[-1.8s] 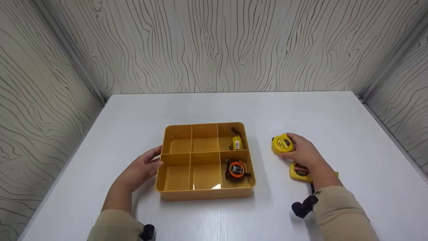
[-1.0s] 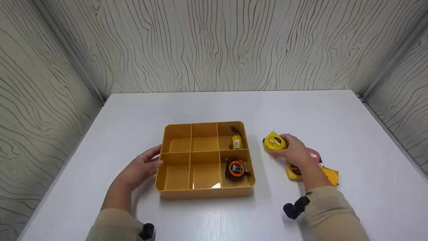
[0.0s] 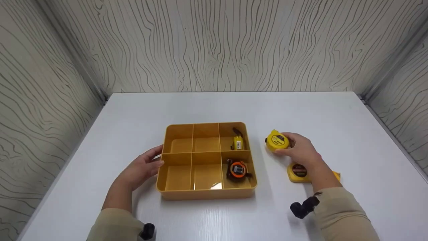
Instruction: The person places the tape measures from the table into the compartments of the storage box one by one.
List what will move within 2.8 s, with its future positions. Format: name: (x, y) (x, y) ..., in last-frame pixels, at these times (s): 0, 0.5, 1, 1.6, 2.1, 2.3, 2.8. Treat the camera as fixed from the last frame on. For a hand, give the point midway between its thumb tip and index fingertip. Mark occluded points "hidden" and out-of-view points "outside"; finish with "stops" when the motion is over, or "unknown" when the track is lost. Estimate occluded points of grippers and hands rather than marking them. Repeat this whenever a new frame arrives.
yellow tape measure with black wrist strap: (278, 141) (281, 131) (273, 121) (257, 110) (240, 99) (230, 92) (204, 86)
right hand: (282, 147) (286, 138) (278, 129) (262, 117) (245, 106) (235, 100) (209, 94)

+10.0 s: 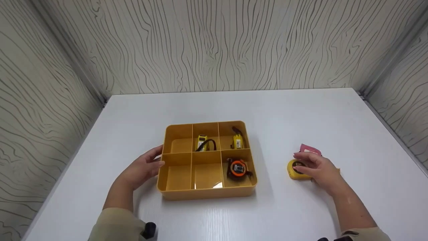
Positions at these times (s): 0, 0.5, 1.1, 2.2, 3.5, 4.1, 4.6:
yellow tape measure with black and red label: (299, 169) (299, 170) (296, 170) (294, 167) (272, 147) (248, 143) (227, 150)
right hand: (299, 167) (300, 170) (298, 172) (298, 170) (275, 152) (252, 149) (230, 154)

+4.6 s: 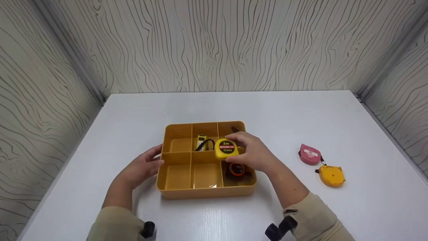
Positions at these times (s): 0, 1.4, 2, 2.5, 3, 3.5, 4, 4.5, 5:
yellow tape measure with black and red label: (227, 149) (208, 165) (208, 166) (209, 177) stops
right hand: (229, 154) (212, 171) (212, 171) (212, 170) (213, 169) (217, 165) (240, 153) (283, 144) (323, 146)

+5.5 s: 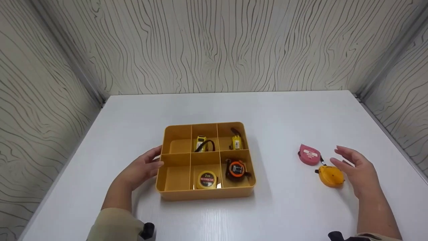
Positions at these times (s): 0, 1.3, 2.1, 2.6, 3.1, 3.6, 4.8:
plain orange-yellow tape measure: (331, 176) (330, 175) (328, 175) (330, 173) (325, 161) (316, 150) (265, 124)
right hand: (338, 158) (334, 179) (330, 180) (332, 180) (328, 166) (321, 155) (270, 130)

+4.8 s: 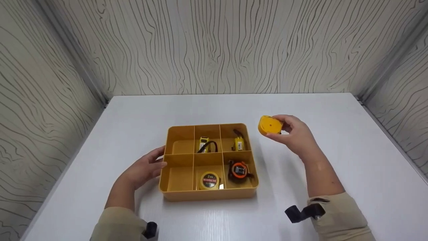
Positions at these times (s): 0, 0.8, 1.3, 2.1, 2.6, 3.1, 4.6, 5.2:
plain orange-yellow tape measure: (270, 125) (225, 126) (201, 130) (183, 140) (183, 144) (188, 146) (183, 150) (183, 150)
right hand: (273, 132) (229, 132) (206, 137) (188, 146) (188, 149) (190, 148) (207, 136) (246, 131)

